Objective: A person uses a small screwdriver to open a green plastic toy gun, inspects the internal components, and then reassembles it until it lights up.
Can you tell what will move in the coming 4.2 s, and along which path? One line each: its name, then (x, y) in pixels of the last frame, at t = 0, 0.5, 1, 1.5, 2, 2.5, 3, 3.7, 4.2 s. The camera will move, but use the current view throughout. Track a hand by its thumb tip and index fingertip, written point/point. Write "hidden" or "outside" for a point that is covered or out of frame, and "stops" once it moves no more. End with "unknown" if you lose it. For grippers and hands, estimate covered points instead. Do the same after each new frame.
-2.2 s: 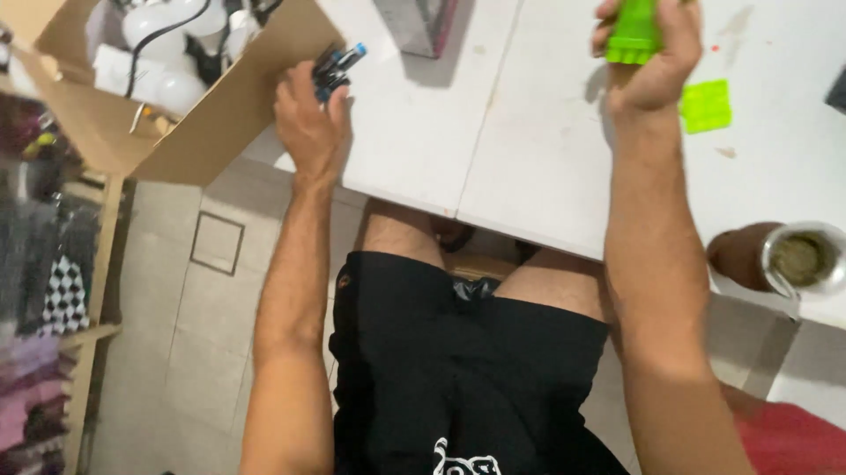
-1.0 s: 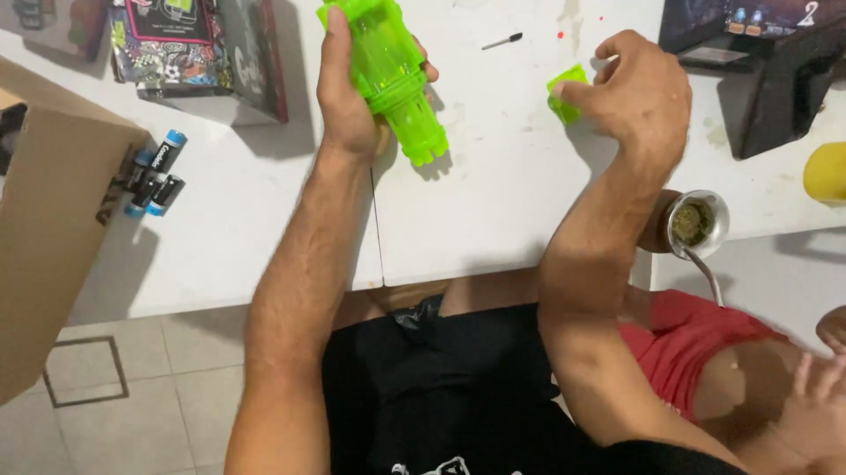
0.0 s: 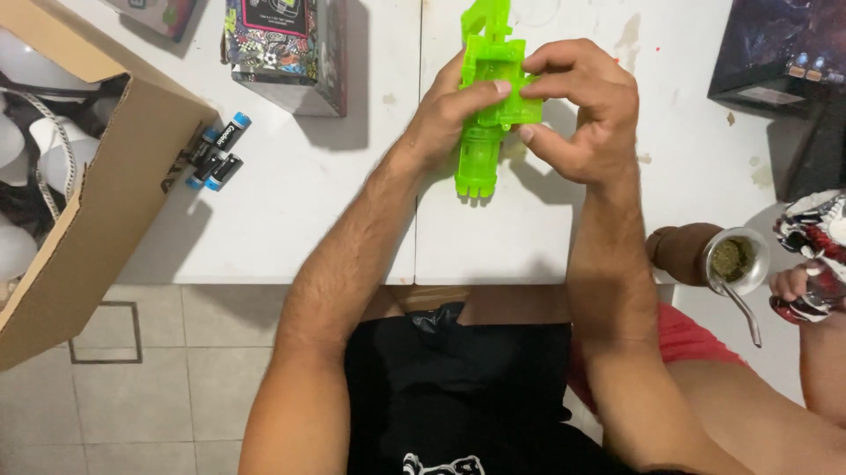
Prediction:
green plastic toy gun: (486, 100) (490, 100) (490, 106) (489, 108) (491, 111) (495, 115) (499, 116) (503, 116) (505, 111)
green plastic battery cover: (524, 92) (519, 60) (520, 69) (514, 84) (518, 91) (520, 98) (531, 95) (535, 94) (536, 87)
left hand: (506, 84)/(515, 62) (503, 76)/(513, 60) (505, 79)/(517, 65) (478, 43)/(521, 71) (479, 45)/(526, 74) (482, 52)/(527, 93) (504, 114)/(532, 65) (504, 115)/(527, 57) (501, 110)/(531, 50)
right hand: (520, 117)/(528, 87) (527, 80)/(539, 41) (496, 108)/(531, 76) (502, 119)/(542, 67) (499, 120)/(540, 52) (500, 128)/(521, 79) (504, 130)/(532, 75) (526, 115)/(525, 67) (540, 103)/(573, 45)

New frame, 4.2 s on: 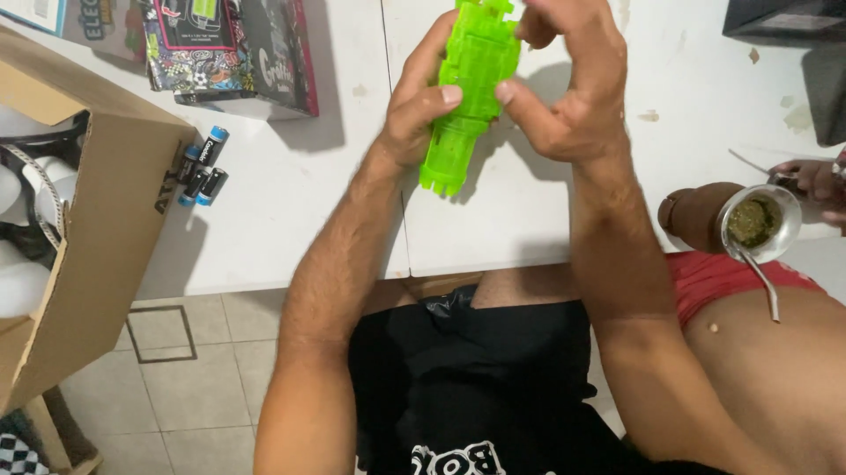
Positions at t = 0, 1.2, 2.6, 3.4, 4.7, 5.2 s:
green plastic toy gun: (468, 92) (488, 95) (483, 96) (473, 85) (471, 65) (476, 79)
green plastic battery cover: (485, 65) (506, 65) (495, 72) (480, 56) (477, 46) (482, 48)
left hand: (459, 93)/(491, 19) (500, 117)/(502, 25) (473, 105)/(496, 20) (466, 99)/(459, 11) (482, 78)/(447, 13) (471, 78)/(466, 32)
right hand: (505, 77)/(529, 8) (498, 78)/(502, 39) (516, 49)/(507, 25) (495, 80)/(511, 67) (501, 62)/(506, 68) (489, 80)/(500, 67)

